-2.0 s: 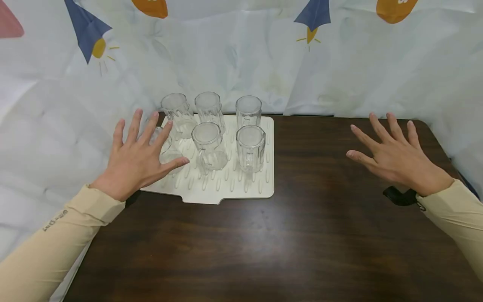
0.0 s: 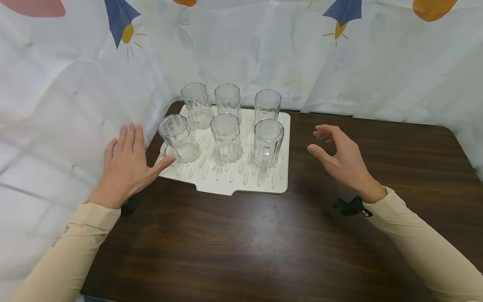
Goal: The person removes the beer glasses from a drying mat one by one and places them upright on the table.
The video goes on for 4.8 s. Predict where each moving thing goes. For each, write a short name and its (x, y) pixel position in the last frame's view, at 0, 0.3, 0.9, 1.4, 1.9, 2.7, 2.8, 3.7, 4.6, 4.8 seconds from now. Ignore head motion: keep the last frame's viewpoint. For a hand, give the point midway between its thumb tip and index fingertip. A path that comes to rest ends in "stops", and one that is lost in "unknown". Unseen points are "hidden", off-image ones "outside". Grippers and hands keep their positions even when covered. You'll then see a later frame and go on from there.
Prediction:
clear glass beer mug: (267, 143) (267, 143) (267, 143) (267, 143) (267, 143) (268, 142) (268, 142) (268, 140) (273, 136) (274, 136)
left hand: (141, 141) (146, 150) (155, 158) (159, 163) (161, 165) unknown
right hand: (303, 137) (292, 143) (275, 154) (266, 160) (259, 161) (251, 165) (251, 166) (251, 165) (253, 159) (254, 159)

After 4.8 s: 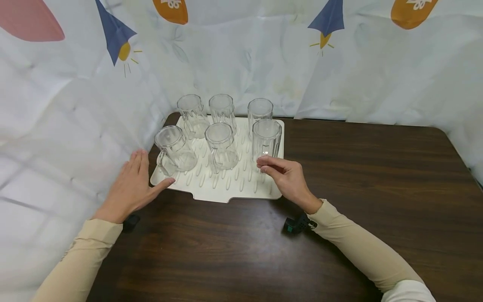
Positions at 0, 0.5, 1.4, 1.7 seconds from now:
clear glass beer mug: (266, 143) (269, 140) (278, 128) (280, 124)
left hand: (144, 165) (138, 160) (170, 147) (189, 143)
right hand: (248, 166) (251, 163) (262, 154) (267, 150)

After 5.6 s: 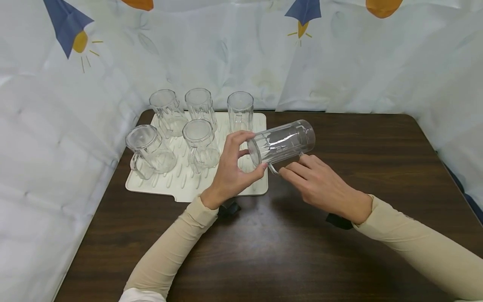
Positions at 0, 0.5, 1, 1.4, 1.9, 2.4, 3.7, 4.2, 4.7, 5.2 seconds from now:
clear glass beer mug: (281, 142) (284, 144) (286, 146) (288, 145) (288, 142) (290, 140) (292, 137) stops
right hand: (279, 176) (281, 180) (282, 179) (288, 171) (309, 157) (311, 160) (296, 164) (297, 161) (299, 161) (303, 158)

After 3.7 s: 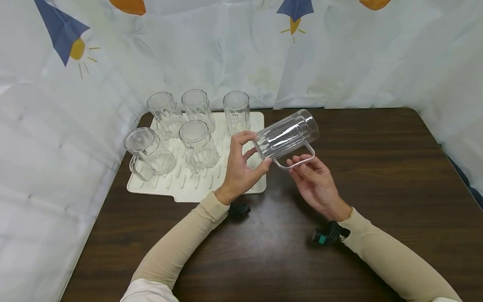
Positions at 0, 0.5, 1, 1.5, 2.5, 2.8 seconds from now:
clear glass beer mug: (286, 135) (285, 133) (285, 133) (288, 133) (291, 126) (293, 120)
left hand: (251, 147) (251, 146) (252, 147) (252, 146) (230, 136) (209, 135)
right hand: (291, 162) (292, 159) (293, 158) (297, 155) (305, 147) (305, 143)

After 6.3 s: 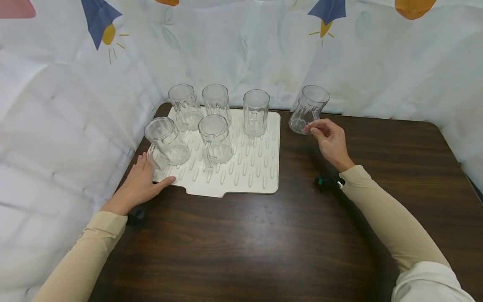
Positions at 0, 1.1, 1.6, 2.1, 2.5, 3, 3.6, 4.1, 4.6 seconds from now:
right hand: (301, 126) (298, 130) (295, 131) (301, 126) (315, 113) (294, 118) (252, 138) (229, 152) (220, 159)

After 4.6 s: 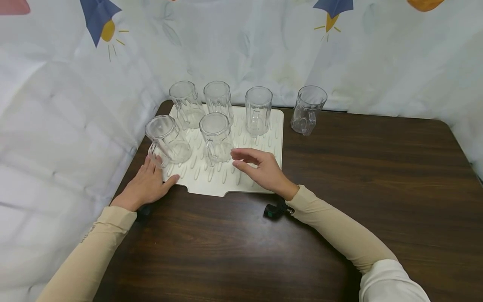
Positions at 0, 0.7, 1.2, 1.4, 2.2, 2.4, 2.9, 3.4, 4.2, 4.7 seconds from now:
clear glass beer mug: (217, 138) (217, 138) (217, 138) (217, 138) (217, 137) (219, 137) (225, 135) (230, 135) (240, 131) (241, 127)
right hand: (221, 158) (208, 159) (198, 158) (194, 159) (191, 160) (194, 161) (198, 159) (203, 160) (214, 157) (220, 157)

